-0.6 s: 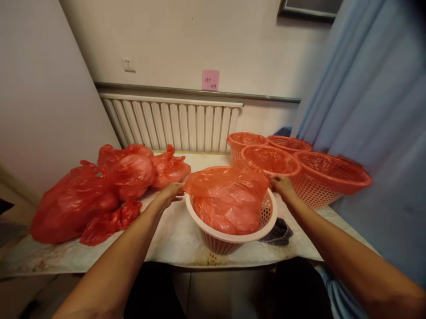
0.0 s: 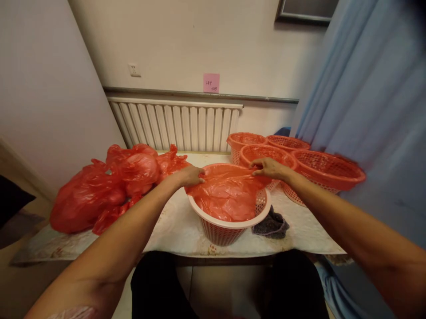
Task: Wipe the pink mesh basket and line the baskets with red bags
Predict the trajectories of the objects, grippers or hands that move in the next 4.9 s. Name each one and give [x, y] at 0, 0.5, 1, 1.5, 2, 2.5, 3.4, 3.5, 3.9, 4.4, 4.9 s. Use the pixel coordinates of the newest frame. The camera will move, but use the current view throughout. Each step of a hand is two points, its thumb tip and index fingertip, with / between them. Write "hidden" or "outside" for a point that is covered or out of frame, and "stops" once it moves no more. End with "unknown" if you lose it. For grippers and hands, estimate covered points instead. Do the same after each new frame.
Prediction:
pink mesh basket: [228, 214] [228, 214] [227, 210] [228, 209] [228, 208] [208, 176] [184, 147] stops
red bag with white lumps: [227, 192] [228, 195] [228, 197] [229, 197] [231, 199] [211, 161] [184, 141] stops
pink mesh basket: [268, 161] [268, 161] [268, 161] [268, 161] [268, 161] [268, 161] [268, 161] [268, 161] [268, 161] [265, 171] [231, 186]
empty red plastic bag: [268, 157] [268, 157] [268, 157] [268, 157] [268, 157] [268, 157] [268, 157] [268, 157] [268, 157] [268, 161] [234, 173]
left hand: [203, 182]/[206, 178] [195, 198]/[198, 201] [200, 225]/[203, 229] [187, 182]/[191, 188] [195, 193]/[195, 198] [190, 215]/[186, 221] [189, 215]/[191, 217] [189, 213]/[190, 216] [186, 209]/[189, 211] [187, 219]/[189, 219] [185, 221]/[185, 225]
right hand: [252, 174]/[250, 172] [267, 212]/[269, 215] [262, 229]/[256, 231] [273, 206]/[269, 200] [252, 225]/[249, 219] [230, 168]/[231, 172] [185, 145]/[184, 144] [185, 146]/[184, 142] [207, 178]/[202, 173] [267, 172]/[266, 174] [248, 191]/[248, 197]

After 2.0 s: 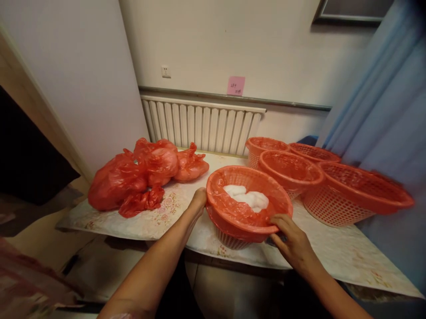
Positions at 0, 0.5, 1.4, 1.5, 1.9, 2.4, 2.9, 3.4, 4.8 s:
pink mesh basket: [245, 210] [229, 175] [203, 145] stops
red bag with white lumps: [248, 201] [231, 161] [204, 139] stops
pink mesh basket: [290, 174] [290, 174] [290, 174] [290, 174] [290, 174] [285, 179] [248, 188] [240, 199] [240, 204]
empty red plastic bag: [291, 167] [291, 167] [291, 167] [291, 167] [291, 167] [289, 168] [252, 176] [241, 189] [240, 187]
left hand: [213, 190]/[212, 195] [204, 211]/[200, 216] [203, 211]/[204, 213] [203, 209]/[204, 212] [201, 205]/[203, 207] [201, 214]/[202, 215] [200, 216]/[199, 219] [218, 210]/[219, 209] [230, 191]/[229, 192]
right hand: [271, 231]/[268, 224] [253, 170]/[254, 174] [205, 144]/[204, 142] [205, 144]/[204, 140] [224, 177]/[221, 172] [290, 180]/[288, 181] [270, 195]/[268, 202] [249, 221]/[251, 220] [276, 203]/[269, 203]

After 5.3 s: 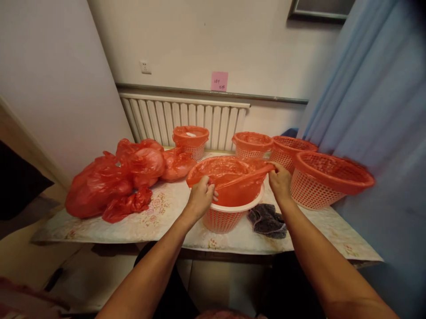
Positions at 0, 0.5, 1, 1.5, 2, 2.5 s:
empty red plastic bag: [230, 182] [228, 183] [226, 182] [226, 181] [230, 176] [234, 152]
left hand: [214, 185]/[212, 188] [185, 177]/[188, 181] [189, 174]/[186, 172] [194, 158]/[192, 156] [217, 155]/[216, 147] [229, 164]/[230, 157]
right hand: [270, 169]/[265, 164] [262, 175]/[255, 167] [254, 176]/[246, 170] [249, 163]/[240, 158] [231, 150]/[230, 152] [243, 130]/[232, 139]

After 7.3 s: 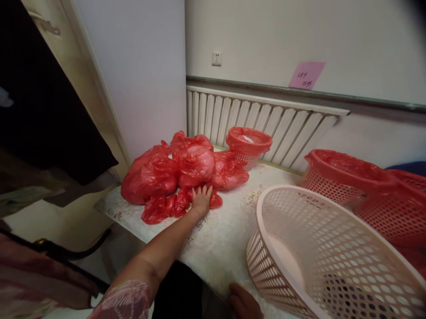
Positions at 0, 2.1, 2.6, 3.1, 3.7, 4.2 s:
empty red plastic bag: [208, 198] [234, 242] stops
round filled red bag: [196, 162] hidden [355, 230] [361, 277] [358, 251] [312, 240]

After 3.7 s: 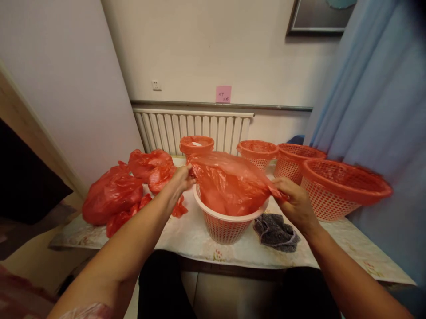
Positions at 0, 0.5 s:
round filled red bag: [230, 184] [228, 193]
left hand: [195, 167]/[197, 165] [177, 163]/[173, 157]
right hand: [271, 192]/[266, 195] [288, 223]/[279, 215]

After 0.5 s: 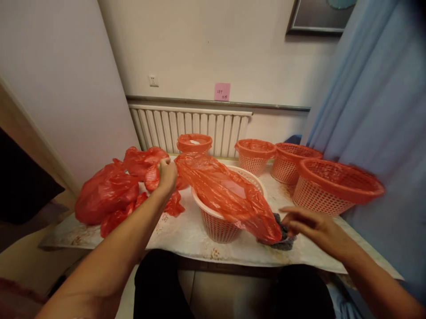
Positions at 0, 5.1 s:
small filled red bag: [156, 177] [166, 179]
left hand: [174, 161]/[171, 155] [174, 178]/[173, 178]

